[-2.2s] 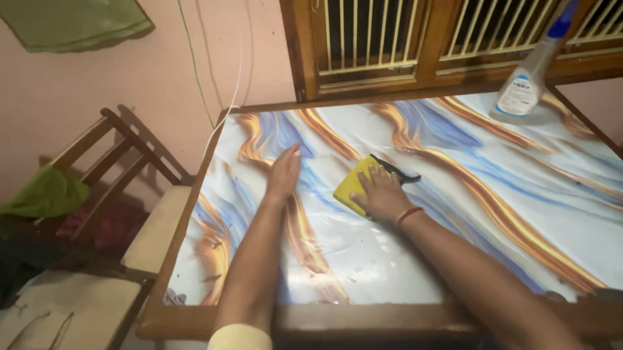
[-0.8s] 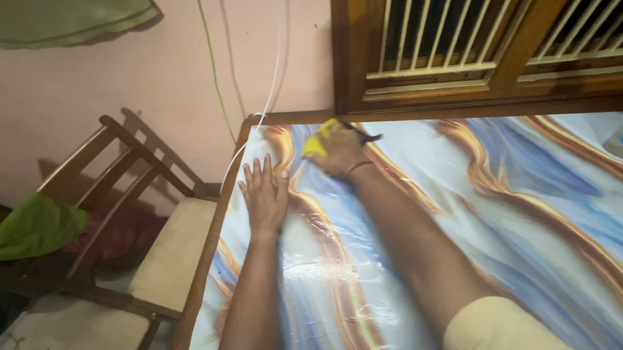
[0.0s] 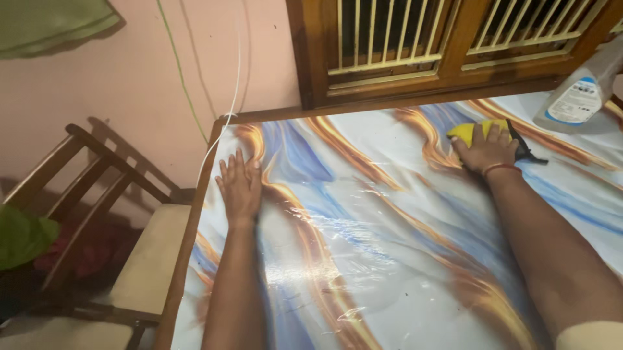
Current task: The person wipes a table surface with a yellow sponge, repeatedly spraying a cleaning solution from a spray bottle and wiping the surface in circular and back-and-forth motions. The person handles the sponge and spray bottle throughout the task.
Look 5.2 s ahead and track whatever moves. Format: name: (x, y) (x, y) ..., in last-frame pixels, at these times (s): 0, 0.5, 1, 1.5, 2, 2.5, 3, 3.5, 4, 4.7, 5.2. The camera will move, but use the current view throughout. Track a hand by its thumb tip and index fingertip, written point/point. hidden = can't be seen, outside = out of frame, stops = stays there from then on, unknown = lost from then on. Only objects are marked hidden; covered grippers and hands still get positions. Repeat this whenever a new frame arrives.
yellow sponge cloth with black trim: (487, 139) (330, 170) (320, 155) (463, 136) (371, 120) (267, 139) (290, 177) (425, 118) (486, 132) (412, 155) (314, 143)
left hand: (257, 164)/(237, 149) (256, 162)/(236, 148) (258, 164)/(238, 149) (262, 164)/(241, 150) (265, 161)/(245, 148) (264, 164)/(244, 150) (251, 167)/(233, 150) (265, 174)/(245, 156) (268, 172)/(246, 154) (246, 162)/(228, 149) (237, 159)/(223, 147)
right hand: (452, 141)/(477, 122) (305, 195)/(311, 170) (303, 175)/(306, 156) (446, 137)/(461, 119) (330, 136)/(350, 121) (254, 171)/(248, 151) (297, 215)/(281, 194) (402, 141)/(405, 118) (426, 146)/(455, 129) (382, 154)/(401, 137) (288, 148)/(303, 139)

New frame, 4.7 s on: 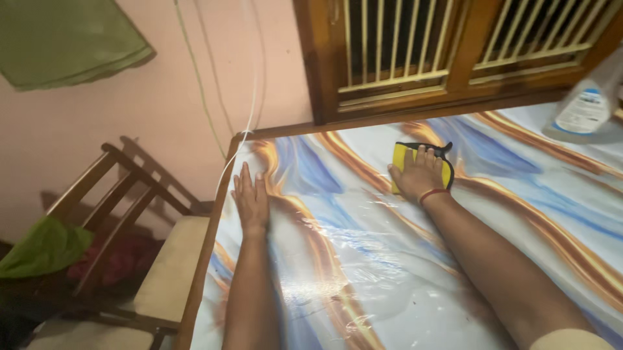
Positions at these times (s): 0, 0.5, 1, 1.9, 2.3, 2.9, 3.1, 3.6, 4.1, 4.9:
yellow sponge cloth with black trim: (422, 166) (326, 157) (282, 202) (461, 180) (555, 199) (431, 214) (426, 219) (380, 214) (242, 231) (333, 223)
left hand: (261, 176)/(245, 164) (252, 173)/(239, 161) (241, 177)/(237, 166) (350, 178)/(333, 159) (349, 182)/(334, 164) (405, 186)/(394, 169) (434, 199)/(422, 179) (395, 209)/(374, 187) (249, 224)/(227, 207) (363, 218)/(329, 200)
right hand: (391, 166)/(410, 149) (301, 162)/(315, 152) (266, 234)/(257, 214) (443, 186)/(453, 170) (514, 202)/(532, 180) (405, 218)/(405, 193) (457, 195)/(450, 180) (450, 214)/(450, 197) (452, 219)/(450, 201) (568, 236)/(559, 215)

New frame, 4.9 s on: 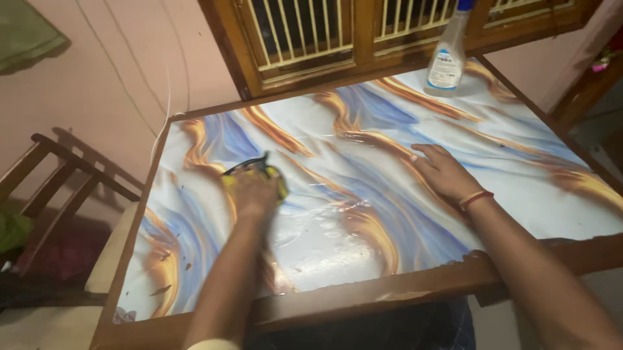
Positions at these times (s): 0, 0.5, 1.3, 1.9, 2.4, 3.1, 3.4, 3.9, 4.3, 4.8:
yellow sponge cloth with black trim: (255, 182) (393, 157) (381, 181) (241, 206) (152, 241) (301, 211) (385, 193) (435, 212) (325, 228) (175, 253)
left hand: (278, 174)/(251, 164) (423, 158)/(397, 136) (389, 189)/(381, 165) (249, 208)/(233, 190) (156, 236)/(129, 228) (320, 214)/(300, 195) (412, 194)/(383, 168) (449, 222)/(445, 197) (329, 237)/(326, 212) (180, 258)/(168, 236)
right hand: (414, 160)/(415, 148) (450, 146)/(451, 136) (421, 162)/(427, 145) (372, 187)/(377, 167) (410, 173)/(416, 155) (427, 174)/(432, 160) (433, 172)/(438, 158) (446, 169)/(448, 157) (396, 181)/(399, 164) (382, 191)/(386, 173)

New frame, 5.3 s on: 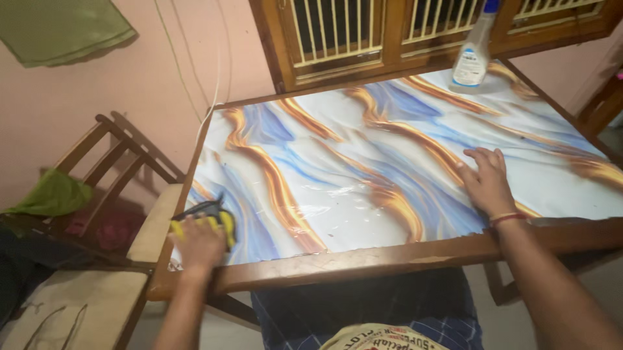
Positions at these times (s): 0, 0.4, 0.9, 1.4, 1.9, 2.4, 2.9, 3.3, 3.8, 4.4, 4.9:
yellow sponge cloth with black trim: (205, 227) (352, 201) (395, 188) (476, 173) (502, 180) (363, 217) (262, 227) (192, 240) (206, 244) (361, 167) (446, 171)
left hand: (218, 223)/(199, 210) (362, 220)/(358, 207) (357, 164)/(353, 148) (356, 178)/(350, 158) (355, 174)/(346, 153) (307, 173)/(301, 155) (171, 201)/(167, 190) (131, 210)/(147, 195) (119, 219)/(132, 204) (193, 203)/(173, 189) (274, 184)/(263, 164)
right hand: (460, 166)/(465, 153) (453, 168)/(459, 153) (375, 190)/(384, 167) (462, 177)/(472, 157) (481, 187)/(499, 164) (349, 236)/(353, 202) (247, 252)/(248, 218) (175, 268)/(171, 237) (201, 274)/(189, 247) (351, 176)/(353, 154) (420, 176)/(440, 157)

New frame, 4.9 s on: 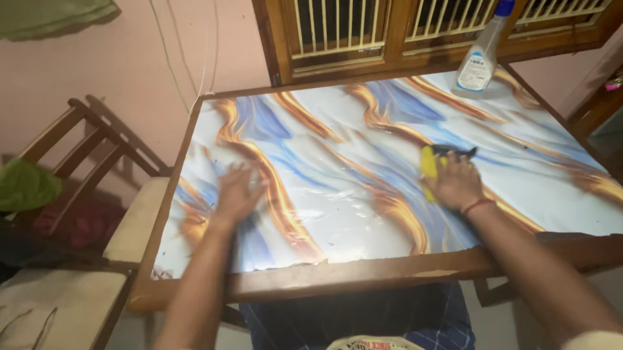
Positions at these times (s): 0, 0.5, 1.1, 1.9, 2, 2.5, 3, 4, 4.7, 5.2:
yellow sponge cloth with black trim: (446, 171) (371, 180) (430, 117) (467, 110) (472, 110) (458, 114) stops
clear spray bottle with blue nozzle: (481, 58) (481, 58) (481, 58) (481, 58) (481, 58) (433, 68) (368, 89) (345, 68) (257, 63) (252, 72)
left hand: (269, 182)/(257, 161) (343, 144)/(335, 130) (386, 116)/(375, 95) (496, 61)/(462, 31) (502, 50)/(468, 25) (461, 19)/(455, 21) (412, 63)/(404, 57) (383, 42)/(371, 39) (263, 23)/(249, 11) (256, 41)/(240, 31)
right hand: (421, 176)/(440, 157) (358, 193)/(356, 165) (412, 120)/(422, 104) (440, 121)/(449, 101) stops

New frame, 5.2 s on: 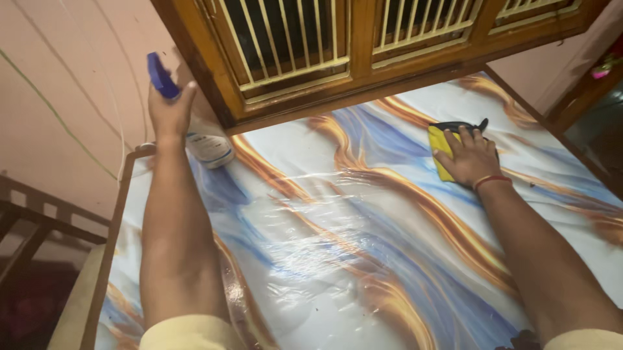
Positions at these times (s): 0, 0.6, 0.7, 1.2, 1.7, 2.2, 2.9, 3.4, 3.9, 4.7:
yellow sponge cloth with black trim: (458, 150) (440, 161) (428, 166) (408, 128) (422, 86) (468, 70) (450, 96) (388, 134) (459, 106) (507, 112)
left hand: (194, 84)/(171, 74) (304, 140)/(295, 125) (331, 143)/(325, 131) (385, 110)/(368, 97) (389, 120)/(367, 105) (389, 121)/(366, 105) (365, 106)/(349, 95) (366, 109)/(350, 97) (373, 112)/(354, 99) (358, 110)/(343, 100)
right hand: (435, 153)/(447, 131) (411, 170)/(425, 146) (402, 179)/(413, 152) (387, 137)/(385, 115) (409, 89)/(411, 74) (457, 70)/(466, 58) (426, 100)/(440, 89) (370, 154)/(360, 140) (449, 113)/(448, 98) (490, 114)/(505, 98)

